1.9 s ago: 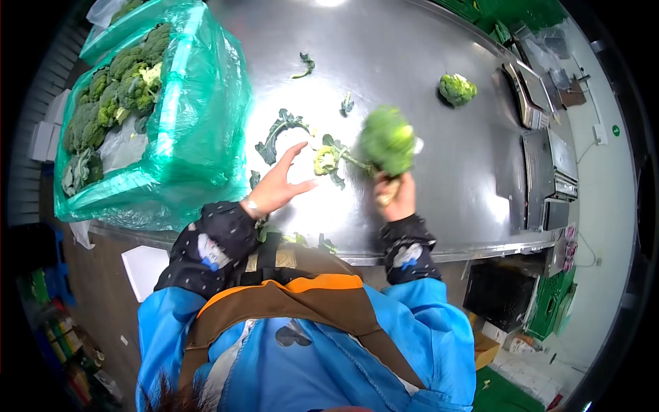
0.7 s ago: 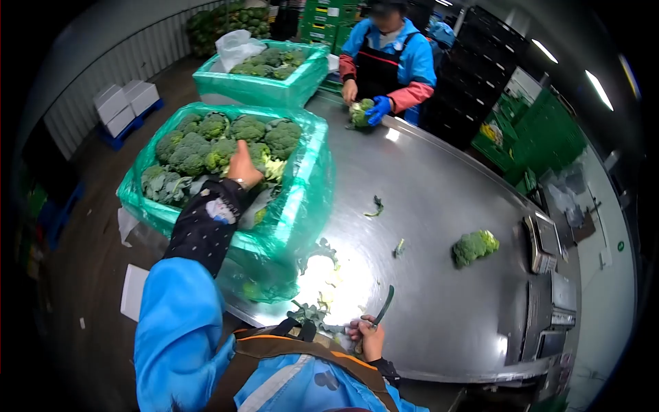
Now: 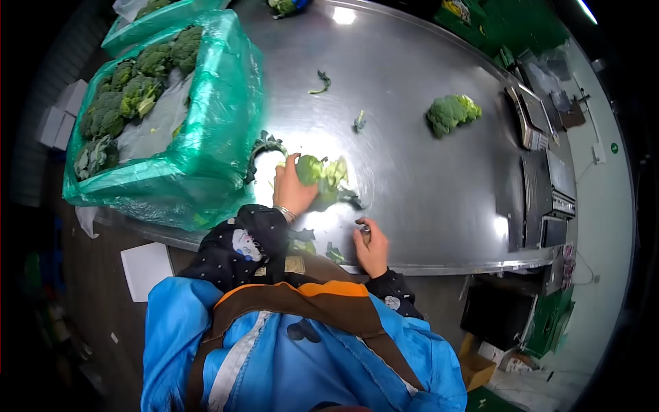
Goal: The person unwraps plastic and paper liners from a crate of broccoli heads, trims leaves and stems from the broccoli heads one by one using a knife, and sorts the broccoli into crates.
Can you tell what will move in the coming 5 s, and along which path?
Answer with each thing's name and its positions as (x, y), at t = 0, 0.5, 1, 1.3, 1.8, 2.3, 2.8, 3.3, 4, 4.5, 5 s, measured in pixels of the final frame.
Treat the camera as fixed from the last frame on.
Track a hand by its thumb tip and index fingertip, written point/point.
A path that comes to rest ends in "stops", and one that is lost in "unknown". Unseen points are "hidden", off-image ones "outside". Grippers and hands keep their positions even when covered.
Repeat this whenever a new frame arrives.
curved knife: (364, 230) (355, 219) (380, 201) (417, 208) (412, 211) (386, 210) (377, 194) (354, 223) (380, 193) (465, 178) (393, 207)
broccoli head: (317, 175) (332, 191) (334, 202) (434, 171) (485, 134) stops
broccoli head: hidden hidden hidden hidden (128, 101) (127, 97) (296, 113) (340, 189) (338, 192) (463, 142) (501, 169)
cut broccoli stem piece: hidden hidden (390, 193) (399, 188) (413, 182) stops
left hand: (318, 185)/(297, 154) (339, 204)/(317, 176) (337, 209)/(325, 180) (350, 201)/(357, 149) (146, 90)/(125, 80) (145, 122)/(133, 81) (267, 150)/(235, 101) (330, 213)/(305, 185) (329, 214)/(314, 182) (321, 211)/(334, 178) (96, 137)/(82, 119)
right hand: (356, 233)/(361, 222) (354, 232)/(359, 222) (371, 215)/(361, 207) (442, 183)/(427, 180) (399, 209)/(395, 209) (371, 217)/(371, 216) (362, 220)/(366, 215) (359, 236)/(359, 227) (369, 216)/(369, 202) (457, 170)/(453, 164) (383, 203)/(384, 201)

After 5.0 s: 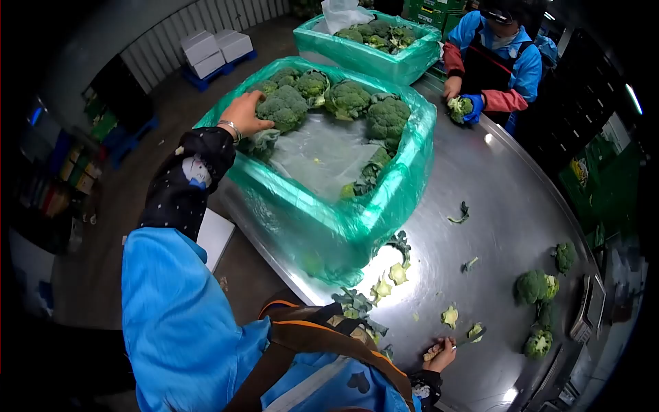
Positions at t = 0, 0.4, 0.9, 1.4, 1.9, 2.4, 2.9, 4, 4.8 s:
curved knife: (453, 346) (451, 342) (440, 345) (427, 348) (427, 336) (433, 337) (436, 343) (413, 349) (454, 331)
broccoli head: (281, 107) (275, 103) (400, 182) (412, 299) (417, 307) (419, 312) (400, 324) (407, 309) (403, 304)
cut broccoli stem piece: (450, 316) (450, 316) (436, 306) (368, 279) (368, 279) (368, 279) hidden hidden hidden
left hand: (271, 128)/(267, 98) (286, 122)/(302, 97) (404, 184)/(406, 158) (426, 311)/(407, 282) (427, 319)/(425, 290) (427, 322)/(428, 293) (412, 319)/(402, 286) (399, 320)/(424, 289) (407, 315)/(410, 291)
right hand: (448, 339)/(449, 338) (441, 338)/(443, 339) (448, 309)/(449, 307) (422, 353)/(428, 348) (423, 351)/(429, 349) (428, 350)/(434, 347) (423, 360)/(431, 353) (409, 358)/(414, 353) (431, 346)/(438, 334)

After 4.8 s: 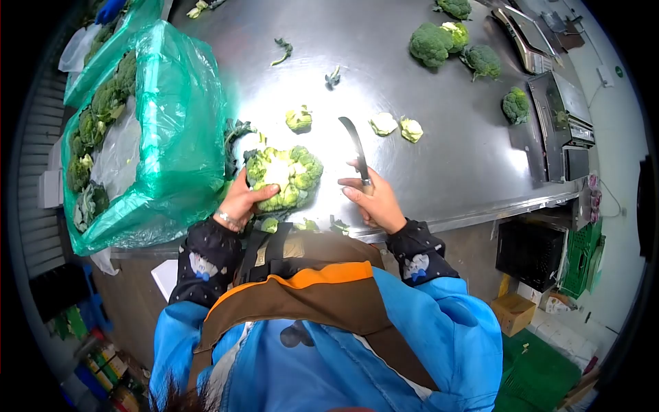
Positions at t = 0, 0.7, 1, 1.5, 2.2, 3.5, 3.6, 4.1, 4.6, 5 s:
curved knife: (358, 152) (368, 126) (353, 205) (351, 199) (423, 142) (409, 134) (413, 137) (440, 85) (397, 126) (349, 173)
broccoli head: (283, 177) (321, 153) (303, 163) (303, 162) (382, 148) (477, 80) stops
broccoli head: hidden hidden hidden hidden hidden (119, 93) (114, 94) (85, 163) (235, 152) (311, 153)
cut broccoli stem piece: (411, 129) (411, 129) (411, 129) (411, 129) (411, 129) (411, 129) (411, 129) (435, 98) hidden hidden
green broccoli stalk chunk: hidden hidden hidden hidden hidden (358, 161) (358, 161) (358, 161) (306, 216) (298, 216)
left hand: (281, 188)/(272, 161) (310, 175)/(305, 128) (294, 185)/(288, 149) (294, 184)/(291, 150) (332, 179)/(322, 128) (111, 87)/(112, 77) (111, 91)/(112, 83) (87, 164)/(69, 158) (187, 169)/(181, 124) (317, 174)/(282, 134)
right hand: (346, 191)/(347, 170) (358, 162)/(357, 141) (354, 212)/(352, 204) (355, 206)/(356, 200) (417, 154)/(399, 155) (385, 151)/(387, 149) (386, 153)/(391, 149) (427, 96)/(441, 94) (296, 161)/(299, 148) (358, 195)/(361, 182)

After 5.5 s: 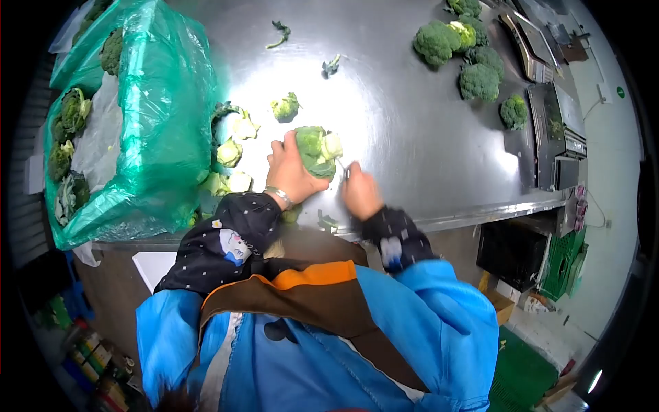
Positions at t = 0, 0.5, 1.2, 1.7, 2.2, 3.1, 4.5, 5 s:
curved knife: (343, 170) (353, 147) (427, 149) hidden hidden (356, 176) (358, 162) (358, 163)
broccoli head: (314, 151) (293, 162) (459, 81) stops
broccoli head: (74, 110) (74, 110) (74, 110) (77, 103) (83, 91) (324, 160) (327, 154) (330, 158)
left hand: (324, 181)/(295, 134) (291, 190)/(268, 143) (87, 128)/(62, 107) unknown
right hand: (348, 179)/(352, 171) (340, 181)/(345, 164) (416, 140)/(406, 147) unknown

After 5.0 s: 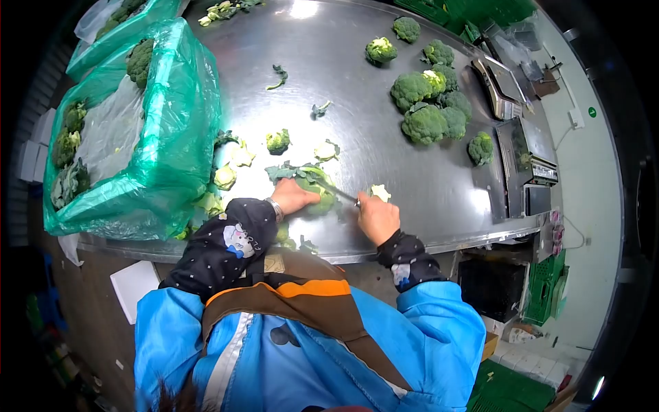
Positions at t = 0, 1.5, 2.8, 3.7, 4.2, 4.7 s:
curved knife: (338, 192) (340, 204) (310, 212) (300, 205) (304, 216) (307, 226)
broccoli head: (313, 190) (290, 199) (274, 216) (275, 219) (265, 211) (269, 215)
left hand: (316, 195)/(306, 195) (287, 213)/(280, 190) (275, 220)/(260, 188) (269, 224)/(257, 195) (253, 209)/(256, 181) (257, 221)/(272, 180)
right hand: (364, 205)/(365, 202) (340, 210)/(339, 203) (291, 225)/(304, 220) (282, 208)/(291, 206) (320, 227)/(321, 221) (327, 236)/(321, 227)

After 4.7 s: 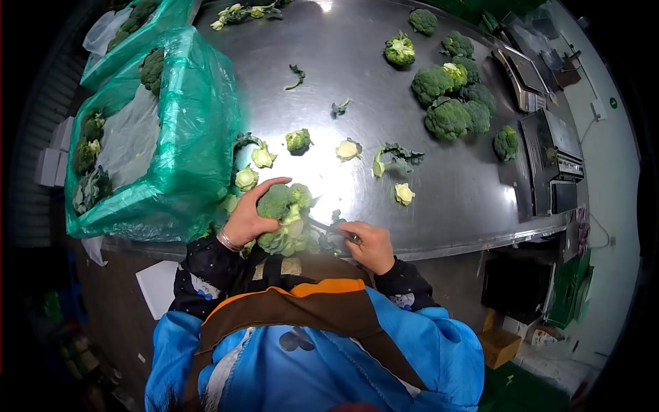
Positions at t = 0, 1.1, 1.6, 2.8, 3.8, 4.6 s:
curved knife: (327, 228) hidden (370, 182) (375, 199) hidden (348, 224)
broccoli head: (285, 218) (270, 225) (335, 197) (492, 141) stops
broccoli head: (85, 156) (85, 156) (85, 156) (75, 162) (117, 182) (318, 193)
left hand: (275, 224)/(290, 183) (251, 210)/(260, 211) (310, 215)/(299, 170) (72, 181)/(65, 175) (82, 202)/(90, 186) (325, 208)/(293, 167)
right hand: (348, 238)/(342, 228) (316, 230)/(315, 221) (363, 198)/(347, 187) (379, 192)/(379, 191) (402, 148)/(407, 147) (353, 233)/(353, 221)

